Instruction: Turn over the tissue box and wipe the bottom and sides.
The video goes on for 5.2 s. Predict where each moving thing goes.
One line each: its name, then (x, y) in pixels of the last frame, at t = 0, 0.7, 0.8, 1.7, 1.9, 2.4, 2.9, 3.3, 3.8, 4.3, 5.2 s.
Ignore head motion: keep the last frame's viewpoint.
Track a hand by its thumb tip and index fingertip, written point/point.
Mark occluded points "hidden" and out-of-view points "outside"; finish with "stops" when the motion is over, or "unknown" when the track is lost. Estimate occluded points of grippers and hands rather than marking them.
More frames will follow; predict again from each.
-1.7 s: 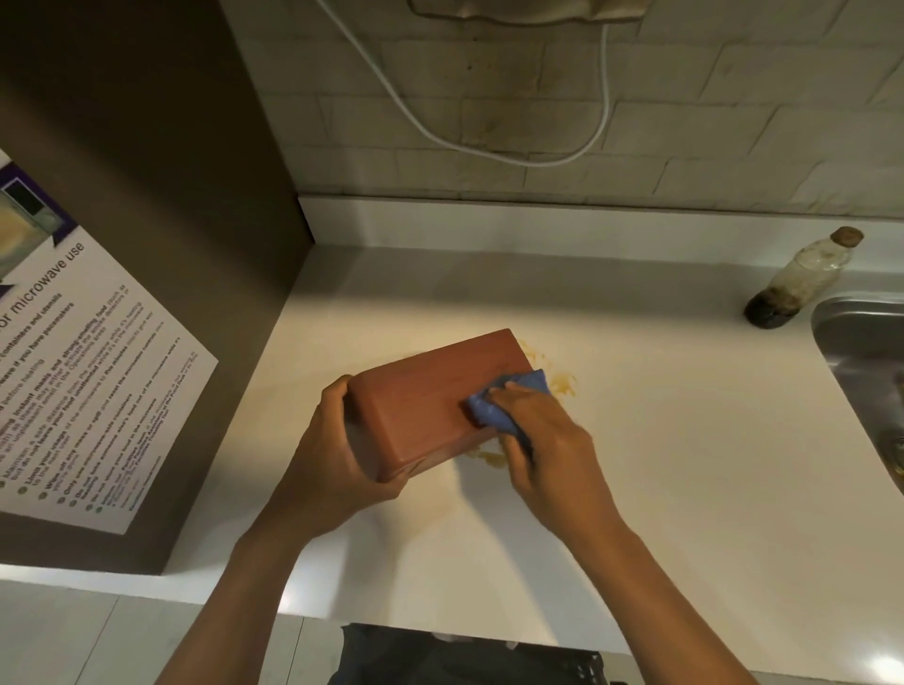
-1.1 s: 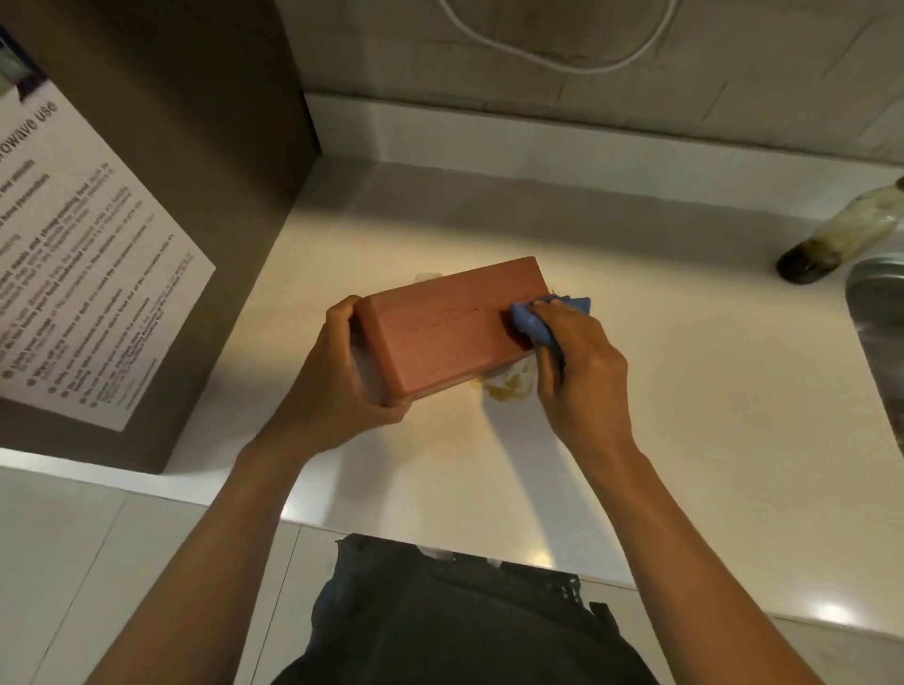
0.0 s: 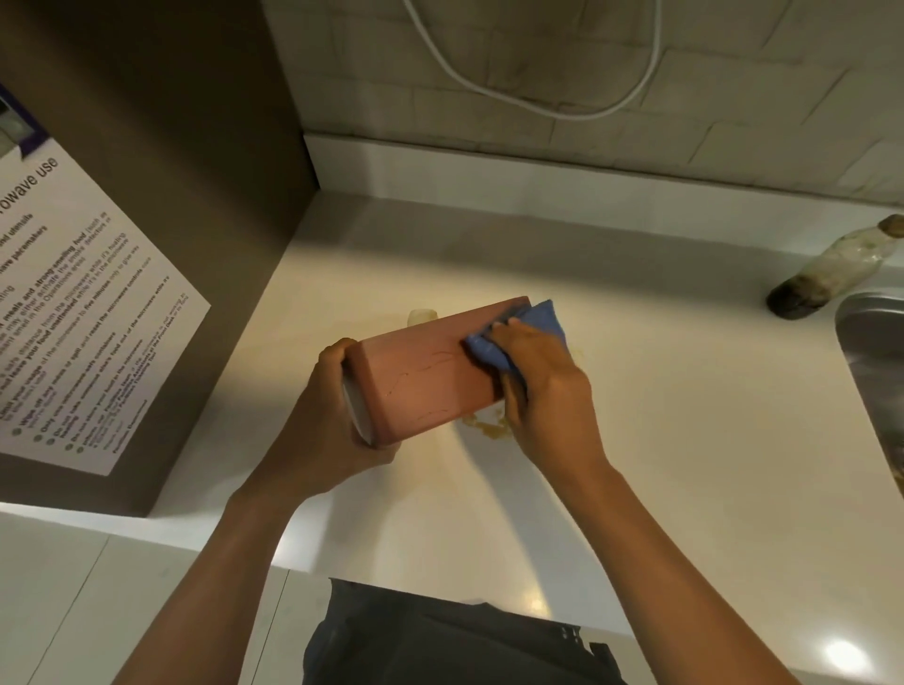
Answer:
reddish-brown tissue box: (441, 371) (447, 365) (451, 361) (455, 367) (459, 365) (456, 364) (462, 360) (464, 360) (463, 359) (465, 358) (485, 354)
blue cloth: (511, 340) (516, 326) (508, 311) (491, 322) (479, 346) (486, 367) (491, 366) (470, 380) (475, 378) (476, 385) (442, 390)
left hand: (406, 446)/(367, 347) (412, 439)/(378, 340) (416, 437)/(379, 334) (419, 443)/(386, 341) (418, 442)/(385, 336) (416, 442)/(380, 335) (422, 441)/(383, 328) (427, 429)/(382, 325) (429, 434)/(383, 328) (439, 435)/(388, 323) (433, 413)/(393, 324)
right hand: (499, 351)/(483, 331) (518, 324)/(498, 305) (501, 316)/(482, 298) (480, 325)/(464, 313) (474, 361)/(457, 337) (478, 387)/(461, 363) (487, 385)/(469, 358) (461, 402)/(446, 379) (472, 402)/(453, 375) (474, 410)/(453, 377) (431, 415)/(418, 383)

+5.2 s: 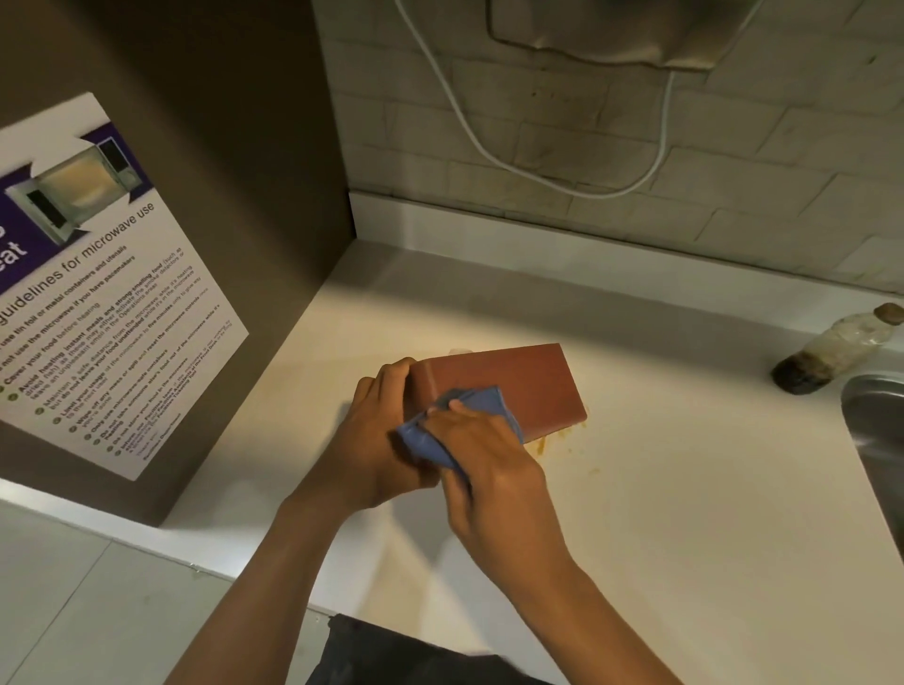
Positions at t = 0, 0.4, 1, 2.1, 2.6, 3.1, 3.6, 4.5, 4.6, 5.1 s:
reddish-brown tissue box: (494, 400) (497, 401) (501, 402) (506, 405) (445, 359) (478, 364) (478, 374) (456, 353) (448, 357) (443, 354)
blue cloth: (452, 428) (449, 376) (463, 399) (465, 385) (612, 365) (532, 433) (533, 434) (579, 345) (572, 349) (540, 363)
right hand: (440, 451)/(431, 419) (451, 397)/(442, 366) (445, 423)/(429, 388) (439, 392)/(420, 374) (642, 354)/(630, 353) (522, 397)/(520, 378) (523, 407)/(542, 400) (584, 333)/(583, 307) (581, 342)/(580, 311) (542, 377)/(532, 335)

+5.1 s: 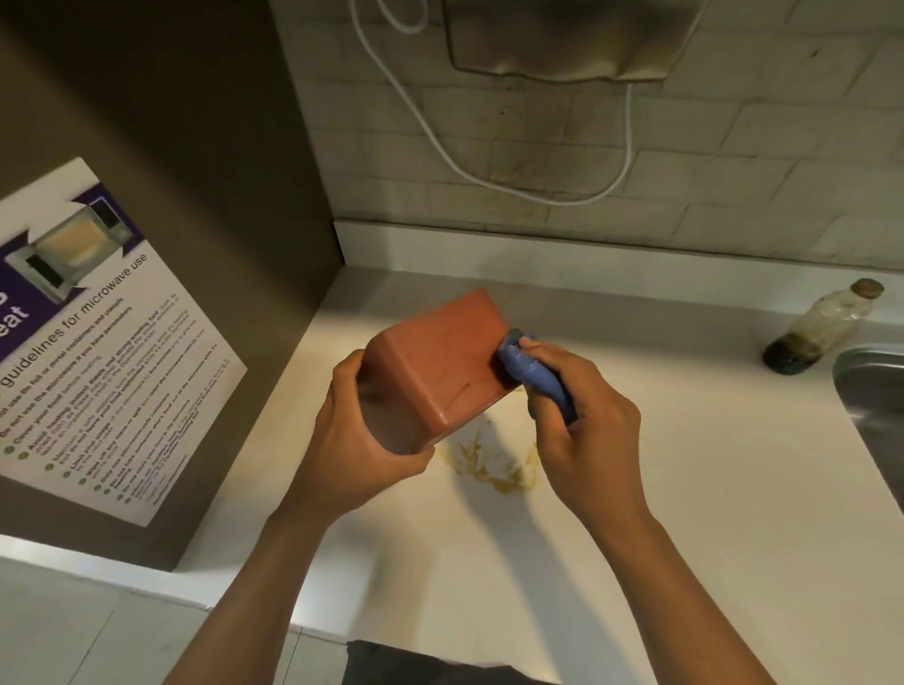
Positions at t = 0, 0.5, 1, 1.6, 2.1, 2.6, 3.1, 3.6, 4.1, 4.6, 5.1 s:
reddish-brown tissue box: (438, 371) (435, 370) (444, 379) (442, 374) (447, 377) (451, 375) (454, 381) (445, 382) stops
blue cloth: (531, 371) (533, 374) (520, 372) (514, 374) (511, 383) (514, 389) (523, 389) (511, 398) (503, 388) (489, 379) (479, 378)
left hand: (443, 458)/(378, 347) (439, 461)/(375, 346) (445, 468)/(386, 352) (444, 462)/(381, 346) (447, 463)/(387, 348) (455, 459)/(397, 348) (454, 467)/(396, 352) (444, 466)/(394, 349) (442, 471)/(392, 354) (435, 464)/(394, 350) (445, 468)/(400, 355)
right hand: (535, 384)/(520, 345) (538, 377)/(524, 343) (529, 374)/(504, 350) (514, 392)/(495, 372) (514, 402)/(497, 386) (520, 413)/(504, 388) (524, 409)/(508, 388) (515, 403)/(495, 377) (508, 393)/(486, 366) (496, 382)/(475, 357) (484, 379)/(461, 358)

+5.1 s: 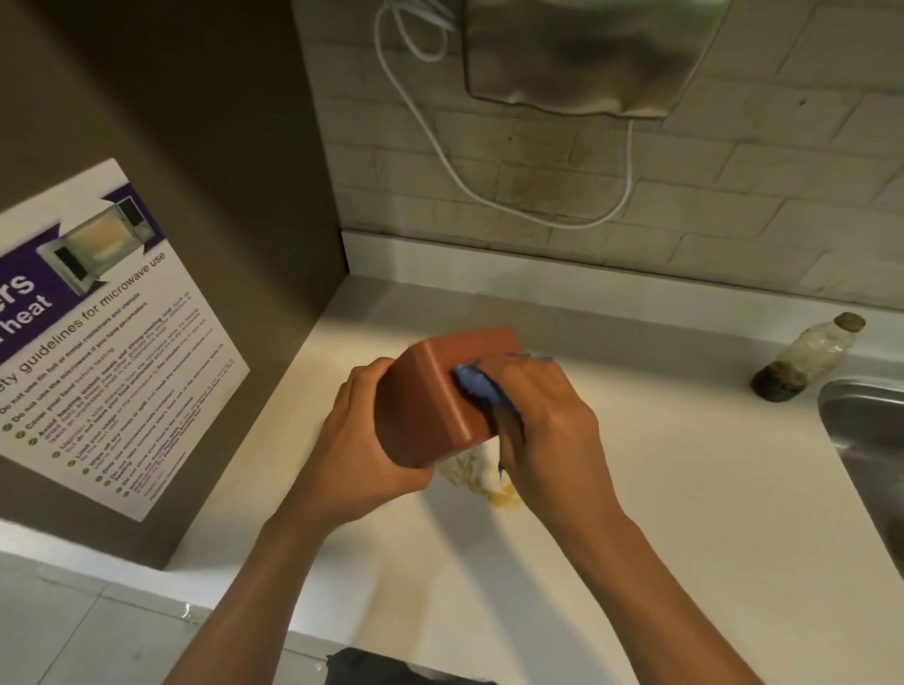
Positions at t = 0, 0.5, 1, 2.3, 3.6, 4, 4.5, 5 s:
reddish-brown tissue box: (449, 395) (458, 410) (452, 407) (432, 412) (421, 429) (448, 440) (451, 436) (429, 408)
blue cloth: (483, 387) (484, 391) (459, 391) (480, 397) (548, 359) (558, 385) (509, 336) (473, 392)
left hand: (443, 475)/(406, 362) (450, 487)/(416, 375) (441, 478)/(410, 379) (425, 492)/(381, 381) (414, 477)/(364, 376) (406, 426)/(400, 395) (408, 402)/(416, 402) (388, 381)/(393, 373)
right hand: (488, 388)/(467, 367) (482, 395)/(464, 368) (455, 394)/(442, 367) (464, 417)/(447, 395) (574, 332)/(565, 313) (577, 367)/(568, 356) (510, 334)/(496, 310) (473, 432)/(459, 393)

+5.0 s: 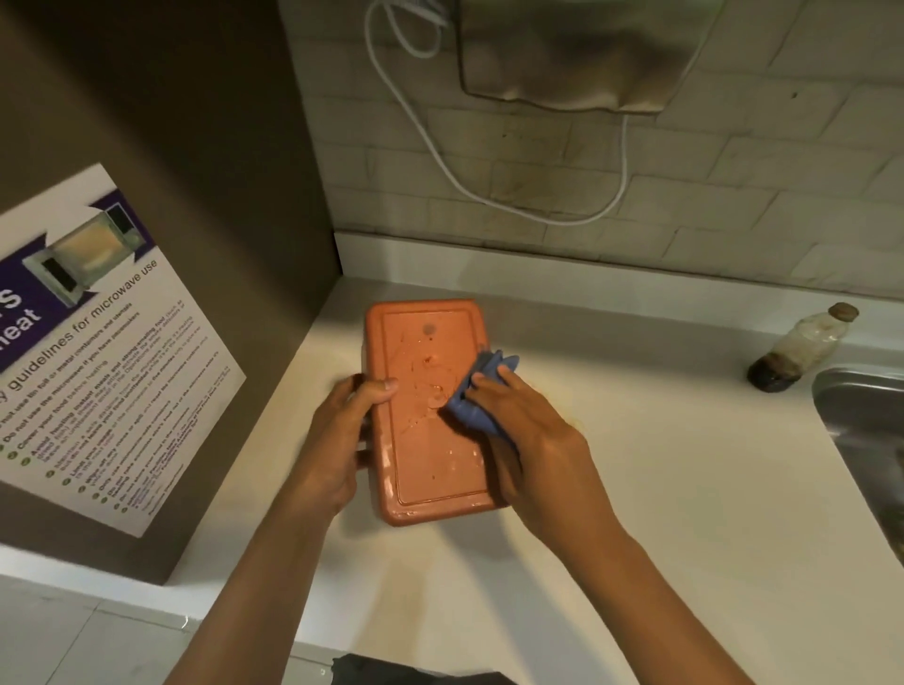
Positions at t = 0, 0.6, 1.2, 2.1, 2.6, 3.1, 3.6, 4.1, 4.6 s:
reddish-brown tissue box: (434, 411) (424, 388) (432, 377) (441, 370) (444, 362) (446, 370) (456, 382) (468, 395) (486, 419)
blue cloth: (479, 394) (476, 419) (485, 379) (503, 427) (488, 437) (496, 435) (495, 441) (503, 425) (604, 324)
left hand: (392, 385)/(394, 376) (389, 365)/(391, 362) (398, 356)/(401, 355) (419, 355)/(393, 354) (411, 351)/(403, 359) (422, 356)/(404, 356) (437, 367)/(411, 361) (451, 377)/(426, 362) (446, 388)/(444, 383)
right hand: (480, 434)/(464, 395) (489, 465)/(470, 422) (491, 393)/(474, 373) (490, 469)/(486, 428) (466, 484)/(459, 442) (472, 485)/(458, 445) (468, 475)/(454, 446) (509, 404)/(491, 383) (613, 309)/(612, 282)

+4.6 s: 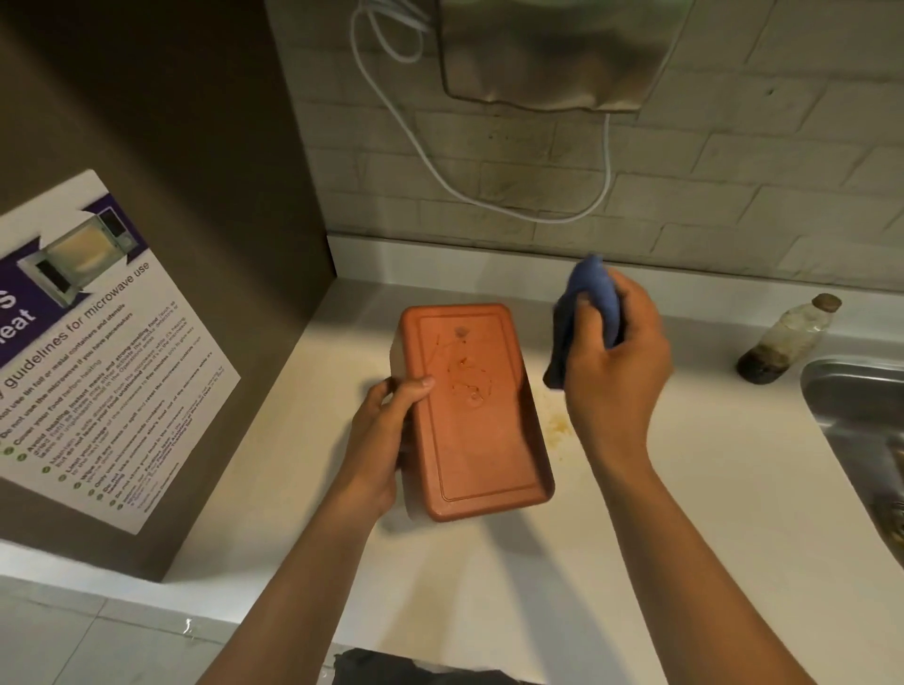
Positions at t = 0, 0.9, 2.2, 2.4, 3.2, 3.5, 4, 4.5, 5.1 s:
reddish-brown tissue box: (472, 411) (480, 424) (499, 452) (487, 436) (489, 414) (491, 409) (493, 408) (496, 416) (492, 419)
blue cloth: (582, 315) (520, 350) (518, 336) (493, 338) (474, 353) (464, 389) (448, 407) (447, 428) (447, 456)
left hand: (431, 381)/(432, 378) (461, 441)/(445, 380) (485, 471)/(470, 396) (479, 455)/(457, 373) (411, 363)/(448, 360) (408, 370)/(448, 382) (422, 366)/(462, 390) (412, 381)/(471, 392) (439, 394)/(458, 410)
right hand: (590, 300)/(588, 273) (519, 370)/(524, 325) (515, 358)/(496, 317) (483, 378)/(464, 347) (449, 393)/(431, 348) (431, 456)/(404, 413) (448, 466)/(409, 456) (471, 474)/(420, 463) (476, 488)/(448, 507)

